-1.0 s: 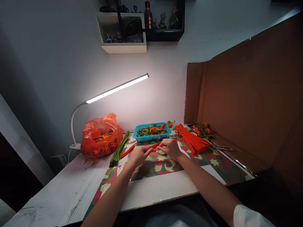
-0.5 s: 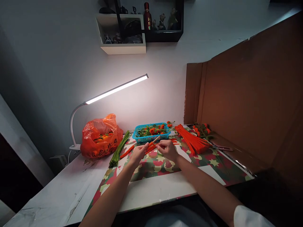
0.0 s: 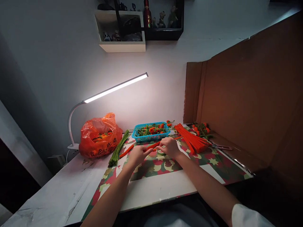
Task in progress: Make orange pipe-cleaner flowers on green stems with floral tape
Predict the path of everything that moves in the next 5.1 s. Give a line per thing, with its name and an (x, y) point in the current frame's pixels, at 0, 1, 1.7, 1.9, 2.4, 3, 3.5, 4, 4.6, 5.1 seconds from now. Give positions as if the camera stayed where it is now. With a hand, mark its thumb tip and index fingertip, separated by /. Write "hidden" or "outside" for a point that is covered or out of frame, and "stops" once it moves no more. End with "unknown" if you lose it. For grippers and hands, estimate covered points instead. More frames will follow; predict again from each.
thin wooden stick: (156, 149) (157, 153) (154, 142) (154, 142) (157, 152) (156, 146) (155, 142) (157, 153) (156, 145) (155, 144)
left hand: (153, 149)/(144, 156) (152, 152)/(143, 157) (149, 143)/(141, 152) (149, 143)/(141, 151) (151, 151)/(142, 156) (152, 146)/(144, 155) (149, 143)/(147, 152) (151, 151)/(141, 156) (151, 145)/(145, 155) (149, 144)/(143, 153)
right hand: (156, 147)/(161, 148) (157, 150)/(162, 151) (154, 146)/(159, 152) (154, 145)/(158, 153) (157, 150)/(160, 150) (158, 143)/(160, 145) (156, 144)/(160, 150) (158, 151)/(162, 151) (158, 143)/(161, 146) (158, 147)/(159, 151)

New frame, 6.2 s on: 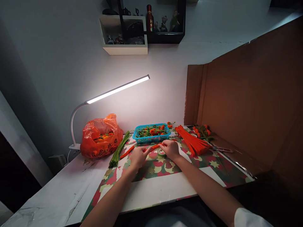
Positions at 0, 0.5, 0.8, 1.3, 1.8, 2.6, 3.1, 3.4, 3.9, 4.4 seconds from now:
thin wooden stick: (157, 146) (155, 143) (157, 152) (157, 150) (154, 143) (157, 144) (158, 153) (157, 149) (155, 143) (155, 143)
right hand: (159, 144)/(162, 148) (157, 144)/(161, 149) (159, 152)/(162, 152) (160, 147)/(162, 148) (159, 142)/(158, 145) (160, 145)/(162, 147) (160, 151)/(162, 151) (161, 146)/(161, 148) (159, 142)/(158, 143) (160, 142)/(161, 144)

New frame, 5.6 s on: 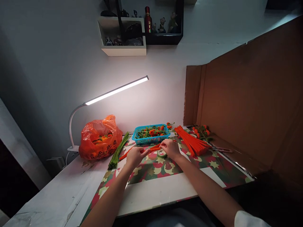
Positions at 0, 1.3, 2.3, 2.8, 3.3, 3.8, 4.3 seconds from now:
orange pipe cleaner: (154, 149) (153, 144) (151, 148) (152, 158) (154, 162) (154, 151) (152, 153)
thin wooden stick: (157, 149) (156, 142) (154, 146) (156, 158) (158, 163) (156, 151) (155, 153)
right hand: (161, 145)/(161, 147) (160, 139)/(160, 139) (155, 147)/(154, 148) (158, 160)/(159, 160) (159, 163)/(159, 163) (159, 149)/(158, 152) (157, 151)/(157, 154)

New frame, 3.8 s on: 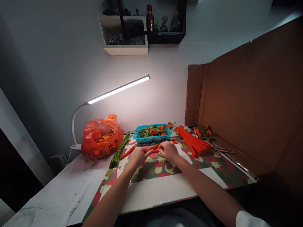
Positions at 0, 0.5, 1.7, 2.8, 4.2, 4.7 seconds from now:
right hand: (160, 149)/(159, 151) (158, 150)/(158, 153) (160, 154)/(156, 152) (155, 157)/(155, 160) (155, 159)/(156, 156) (156, 159)/(156, 153)

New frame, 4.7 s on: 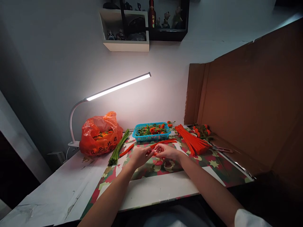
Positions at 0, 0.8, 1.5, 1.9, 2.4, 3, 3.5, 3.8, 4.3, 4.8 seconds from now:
right hand: (155, 158)/(155, 151) (155, 156)/(154, 148) (155, 152)/(155, 153) (154, 152)/(155, 153) (156, 154)/(155, 155) (154, 154)/(154, 153) (155, 155)/(155, 152) (155, 152)/(155, 151) stops

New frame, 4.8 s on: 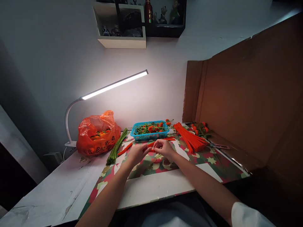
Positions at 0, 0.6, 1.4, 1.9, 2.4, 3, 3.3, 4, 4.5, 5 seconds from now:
orange pipe cleaner: (151, 149) (152, 151) (157, 154) (153, 152) (150, 144) (151, 150) (150, 154) (150, 157) stops
thin wooden stick: (152, 150) (152, 151) (156, 154) (153, 152) (148, 142) (149, 148) (149, 151) (149, 156) stops
left hand: (151, 147)/(145, 154) (151, 148)/(146, 154) (152, 150)/(147, 154) (151, 150)/(147, 153) (148, 143)/(146, 138) (146, 142)/(147, 141) (146, 141)/(149, 142) (151, 144)/(149, 149) stops
right hand: (153, 149)/(154, 149) (152, 150)/(153, 149) (153, 152)/(154, 149) (154, 154)/(156, 157) (152, 149)/(156, 149) (152, 147)/(149, 152) (150, 152)/(148, 154) (149, 157)/(149, 157) stops

